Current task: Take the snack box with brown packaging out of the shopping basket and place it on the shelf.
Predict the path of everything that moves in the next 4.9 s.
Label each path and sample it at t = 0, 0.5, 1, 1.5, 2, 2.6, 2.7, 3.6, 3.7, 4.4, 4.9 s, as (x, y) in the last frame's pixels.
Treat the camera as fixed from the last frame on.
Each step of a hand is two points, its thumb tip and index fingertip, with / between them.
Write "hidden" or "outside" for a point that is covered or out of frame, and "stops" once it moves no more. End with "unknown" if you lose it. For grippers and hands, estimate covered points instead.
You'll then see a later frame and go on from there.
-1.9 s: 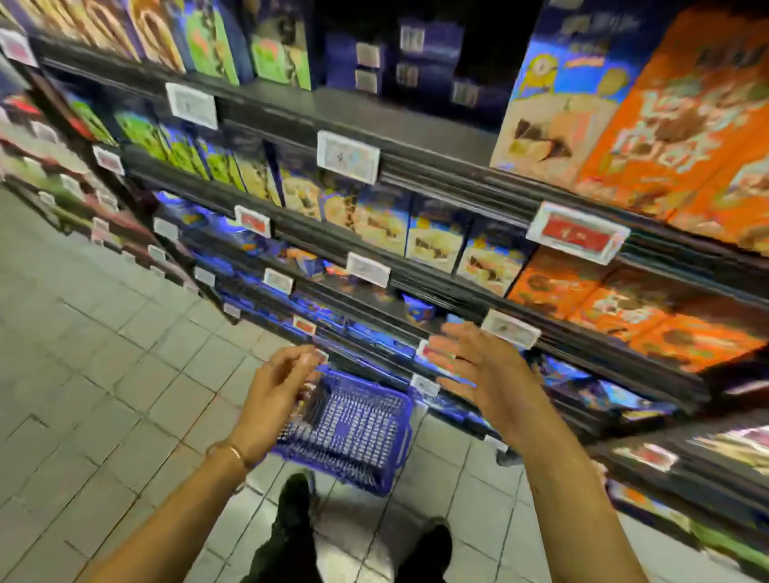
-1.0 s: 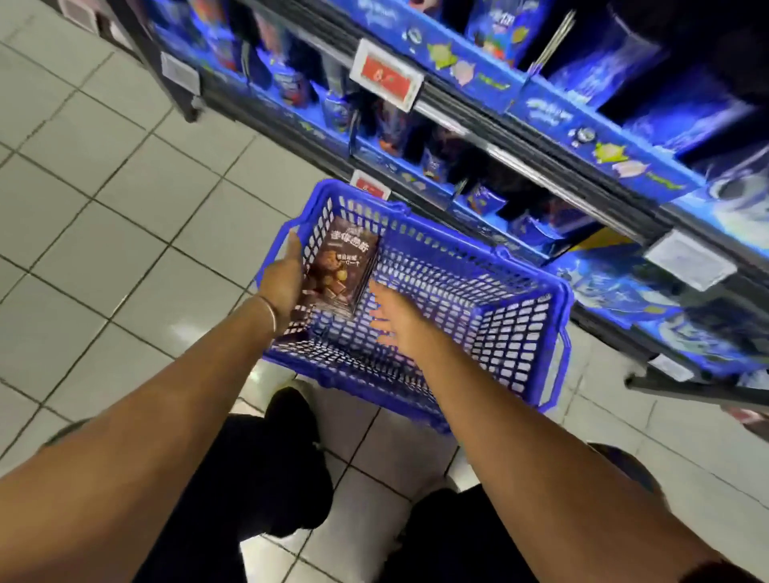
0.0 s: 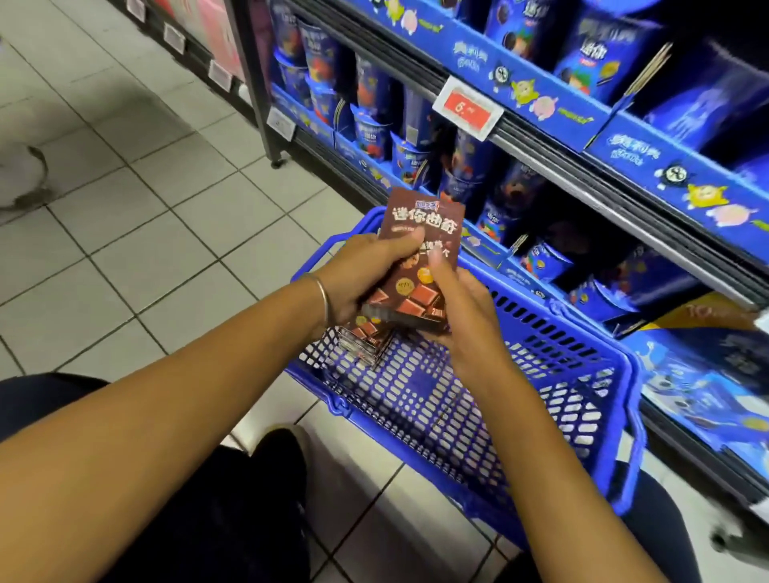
brown mini cookie box: (416, 258) (378, 248) (365, 248) (374, 264) (365, 254) (376, 237) (374, 238) (305, 219) (305, 222) (302, 215) (336, 227)
brown mini cookie box: (368, 333) (366, 329) (393, 322) (445, 249) (412, 253) (415, 265) (415, 268) (360, 250) (361, 251) (351, 240) (359, 257)
brown mini cookie box: hidden hidden hidden (372, 343) (372, 343) (372, 343) (372, 343) (369, 332) (372, 329) (423, 291) (423, 245)
left hand: (424, 239)/(428, 258) (386, 227)/(384, 246) (374, 224)/(369, 246) (357, 205)/(374, 247) (385, 195)/(402, 243) (442, 259)/(384, 230) (439, 258)/(381, 233) (357, 216)/(334, 243) (356, 216)/(334, 244) (354, 212)/(329, 238) (382, 231)/(359, 248)
right hand: (438, 248)/(419, 262) (373, 324)/(371, 333) (394, 325)/(405, 321) (459, 265)/(450, 267) (430, 271)/(416, 264) (431, 291)/(418, 282) (428, 293)/(415, 287) (370, 339)/(381, 357) (362, 336)/(377, 358) (445, 314)/(437, 315) (456, 284)/(439, 282)

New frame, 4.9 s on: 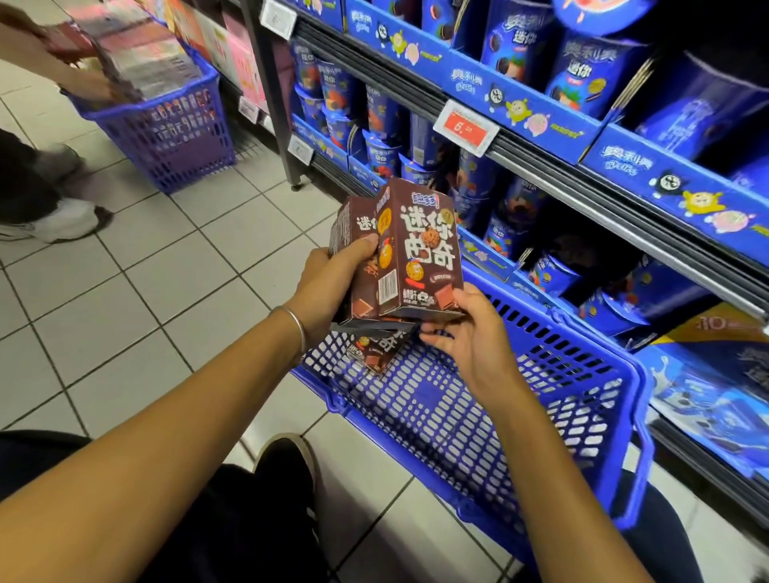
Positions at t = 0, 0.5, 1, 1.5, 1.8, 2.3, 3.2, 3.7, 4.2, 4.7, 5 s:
brown mini cookie box: (362, 267) (365, 247) (363, 294) (342, 319) (326, 309) (321, 312) (323, 309) (329, 263) (356, 243) (370, 215) (359, 154)
brown mini cookie box: (419, 252) (424, 254) (413, 262) (377, 256) (362, 237) (357, 239) (359, 244) (372, 245) (387, 255) (391, 228) (383, 167)
brown mini cookie box: (379, 347) (379, 347) (379, 347) (379, 347) (379, 347) (367, 340) (371, 339) (454, 251) (447, 252) (436, 136) outside
left hand: (381, 241)/(363, 259) (381, 222)/(372, 253) (404, 226)/(405, 253) (380, 249)/(388, 266) (361, 236)/(373, 245) (355, 238)/(365, 247) (360, 240)/(363, 246) (374, 243)/(356, 231) (407, 244)/(391, 238) (404, 203)/(394, 214) (403, 135)/(401, 164)
right hand: (453, 292)/(436, 289) (434, 274)/(414, 269) (421, 278)/(406, 273) (398, 260)/(376, 261) (398, 306)/(393, 321) (372, 351)/(378, 354) (388, 340)/(395, 320) (482, 290)/(472, 268) (452, 271)/(439, 255) (446, 234)/(431, 226) (469, 145)/(444, 153)

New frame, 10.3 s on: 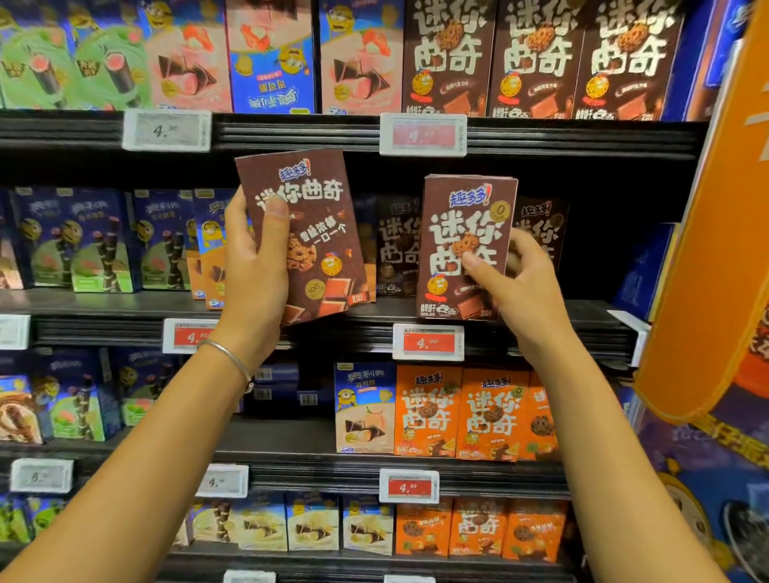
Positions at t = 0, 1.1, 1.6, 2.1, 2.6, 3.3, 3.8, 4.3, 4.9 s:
brown mini cookie box: hidden hidden hidden (365, 243) (372, 245) (384, 252) (451, 250) (593, 241) (565, 253)
brown mini cookie box: (308, 237) (323, 250) (344, 252) (444, 252) (507, 253) (489, 251) (523, 246) stops
brown mini cookie box: (466, 248) (414, 248) (432, 245) (432, 245) (432, 245) (432, 245) (432, 245) (432, 245) (441, 251)
left hand: (268, 201)/(262, 191) (295, 213)/(285, 201) (317, 214)/(306, 201) (339, 216)/(340, 193) (335, 228)/(323, 196) (347, 234)/(337, 200) (404, 233)/(394, 201) (482, 239)/(481, 202) (440, 235)/(423, 201)
right hand: (463, 253)/(485, 228) (417, 258)/(450, 246) (415, 232)/(423, 226) (445, 260)/(456, 243) (507, 253)/(529, 241) (483, 255)/(513, 248) (470, 259)/(482, 238) (583, 248)/(608, 229) (563, 259)/(585, 244)

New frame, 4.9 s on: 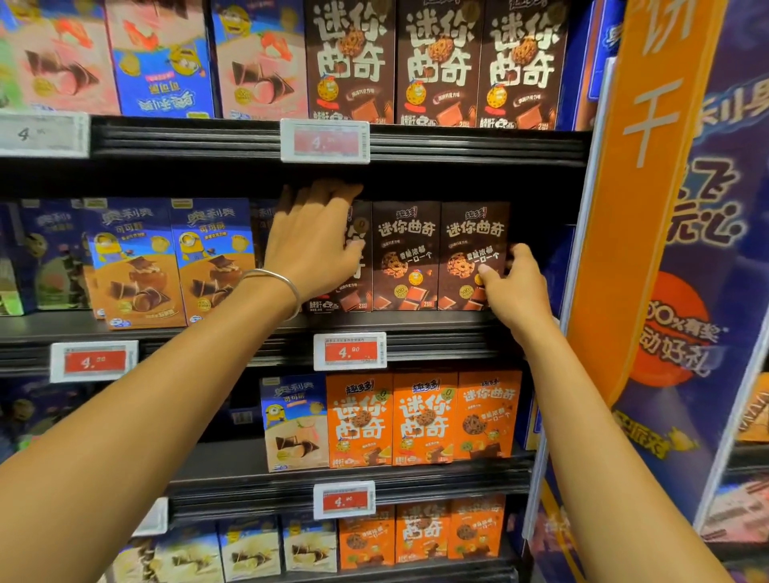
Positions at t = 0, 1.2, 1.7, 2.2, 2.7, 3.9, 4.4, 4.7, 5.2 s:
brown mini cookie box: (345, 258) (339, 261) (338, 243) (356, 254) (355, 251) (336, 264) stops
left hand: (360, 241)/(343, 207) (335, 260)/(344, 192) (350, 243)/(291, 224) (350, 255)/(322, 211) (335, 226)/(294, 235) (332, 271)/(296, 191) (329, 263)/(323, 205) (328, 256)/(339, 198) (370, 272)/(354, 223)
right hand: (483, 261)/(504, 246) (473, 241)/(500, 227) (404, 234)/(433, 225) (373, 227)/(421, 200) (392, 251)/(428, 223) (361, 282)/(376, 239) (457, 263)/(514, 234) (455, 266)/(503, 240) (444, 249)/(487, 242)

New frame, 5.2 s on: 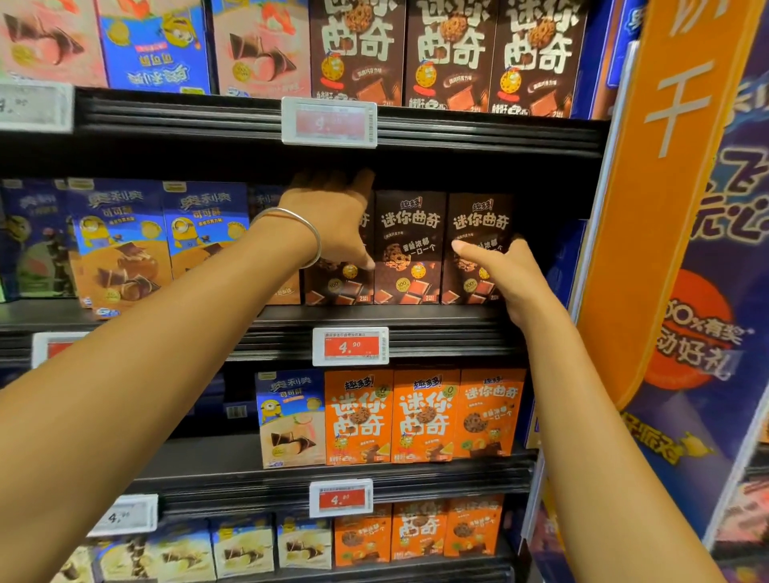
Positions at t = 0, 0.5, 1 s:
left hand: (372, 265)/(356, 213) (381, 252)/(349, 205) (392, 219)/(335, 204)
right hand: (450, 242)/(492, 236) (445, 254)/(475, 244) (499, 223)/(532, 229)

